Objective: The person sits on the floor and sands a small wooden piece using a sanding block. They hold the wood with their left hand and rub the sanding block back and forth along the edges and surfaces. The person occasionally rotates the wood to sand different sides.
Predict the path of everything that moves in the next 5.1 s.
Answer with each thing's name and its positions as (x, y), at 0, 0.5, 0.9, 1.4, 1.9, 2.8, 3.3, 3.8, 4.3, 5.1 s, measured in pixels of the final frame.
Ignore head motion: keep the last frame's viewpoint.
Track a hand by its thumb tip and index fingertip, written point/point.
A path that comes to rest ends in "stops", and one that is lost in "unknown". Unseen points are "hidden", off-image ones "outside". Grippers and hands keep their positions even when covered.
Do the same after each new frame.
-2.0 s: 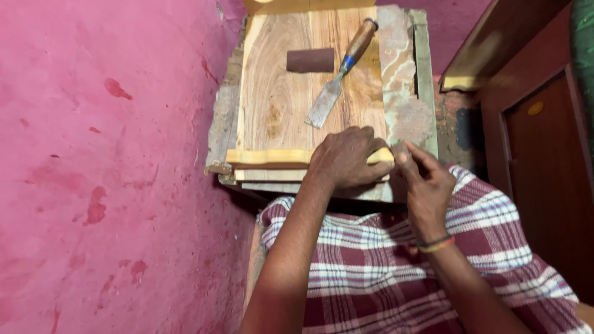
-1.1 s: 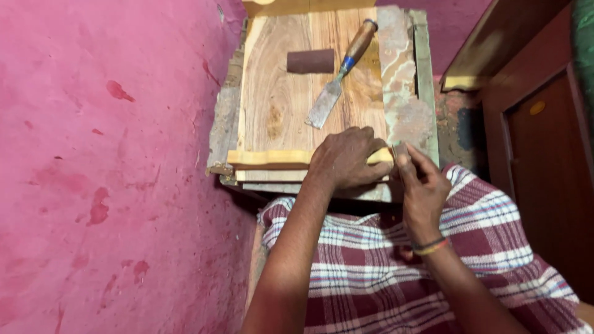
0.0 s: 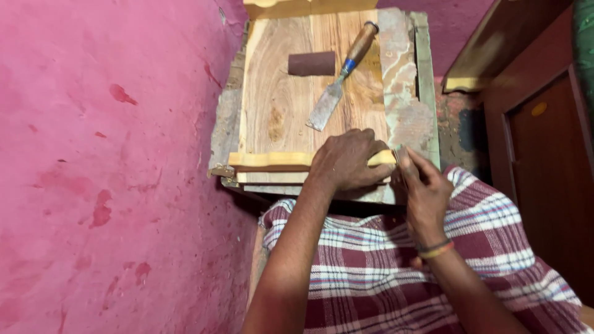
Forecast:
right hand: (401, 161)/(406, 149) (402, 167)/(404, 160) (400, 159)/(406, 156) (402, 169)/(407, 166) (402, 161)/(404, 156) (403, 159)/(402, 153) (399, 161)/(402, 156) (402, 167)/(406, 163) (403, 161)/(403, 154) (404, 154)/(406, 149)

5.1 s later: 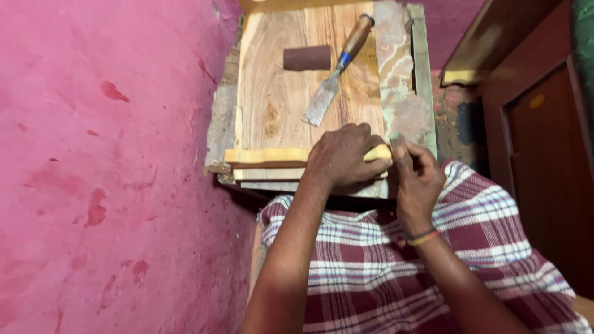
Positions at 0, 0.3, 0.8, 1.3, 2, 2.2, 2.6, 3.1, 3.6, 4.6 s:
narrow folded sandpaper block: (398, 146) (396, 141) (415, 136) (398, 155) (397, 155) (398, 145) (396, 155) (397, 139) (401, 175) (401, 176)
right hand: (399, 149)/(401, 144) (396, 148)/(398, 143) (419, 138)/(416, 136) (400, 156)/(399, 149) (399, 157)/(400, 148) (397, 141)/(394, 135) (401, 154)/(398, 145) (399, 137)/(394, 132) (408, 162)/(397, 158) (403, 161)/(395, 156)

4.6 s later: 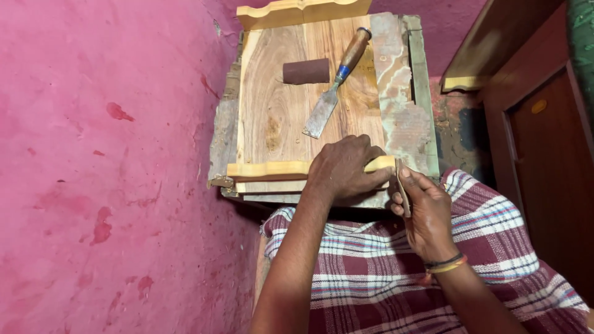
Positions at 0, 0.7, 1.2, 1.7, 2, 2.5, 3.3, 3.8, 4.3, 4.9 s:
narrow folded sandpaper block: (403, 186) (402, 176) (404, 180) (402, 170) (403, 176) (399, 164) (397, 164) (394, 152) (401, 165) (404, 182)
right hand: (404, 172)/(396, 167) (403, 160)/(396, 156) (404, 166)/(397, 161) (401, 158)/(397, 152) (399, 160)/(394, 156) (398, 153)/(395, 148) (399, 165)/(400, 156) (396, 154)/(398, 147) (401, 164)/(400, 158) (404, 166)/(396, 158)

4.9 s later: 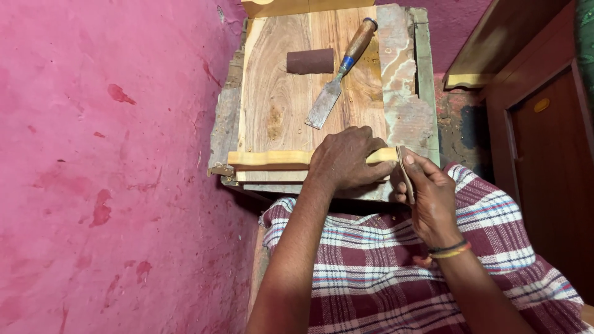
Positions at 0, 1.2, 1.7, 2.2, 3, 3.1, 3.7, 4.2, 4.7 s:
small wooden stool with scalloped legs: (312, 93) (311, 90) (314, 91) (315, 92) (324, 86) (326, 85) (343, 79) (343, 79) (320, 82)
narrow folded sandpaper block: (406, 174) (403, 170) (403, 163) (404, 178) (424, 167) (422, 167) (442, 160) (426, 162) (401, 158)
left hand: (392, 166)/(379, 153) (393, 163)/(378, 150) (387, 167)/(379, 153) (390, 168)/(383, 148) (392, 166)/(385, 145) (393, 165)/(385, 147) (403, 166)/(396, 151) (405, 166)/(401, 148) (355, 163)/(342, 146)
right hand: (407, 158)/(399, 150) (403, 155)/(396, 152) (405, 147)/(397, 144) (405, 161)/(395, 161) (431, 151)/(417, 143) (424, 153)/(413, 143) (453, 148)/(439, 149) (434, 149)/(419, 151) (407, 152)/(398, 136)

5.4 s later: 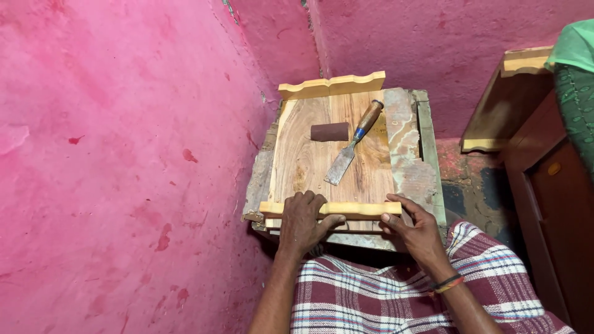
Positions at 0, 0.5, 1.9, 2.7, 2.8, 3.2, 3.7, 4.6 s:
left hand: (347, 220)/(324, 208) (359, 223)/(334, 211) (410, 193)/(396, 181) (417, 185)/(405, 173) (417, 186)/(406, 173) (416, 184)/(405, 172) (418, 184)/(407, 171) (419, 183)/(412, 169)
right hand: (384, 218)/(386, 198) (396, 214)/(403, 190) (435, 192)/(436, 173) (432, 193)/(429, 174) (432, 195)/(431, 174) (431, 187)/(428, 167) stops

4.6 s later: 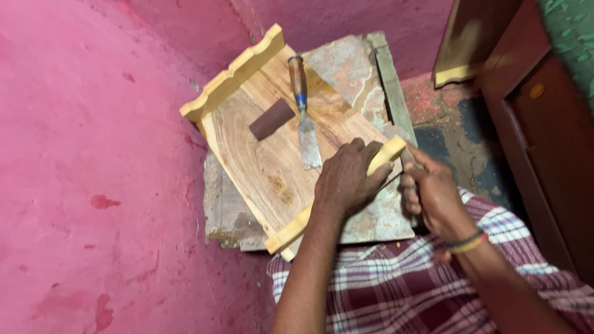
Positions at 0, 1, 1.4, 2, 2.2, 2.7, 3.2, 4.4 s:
narrow folded sandpaper block: (408, 161) (409, 146) (411, 154) (412, 153) (410, 144) (412, 148) (413, 151) (409, 155)
right hand: (407, 165)/(401, 142) (409, 156)/(403, 129) (415, 165)/(403, 141) (419, 162)/(404, 143) (416, 153)/(403, 134) (415, 155)/(404, 138) (420, 160)/(408, 142) (408, 164)/(402, 141)

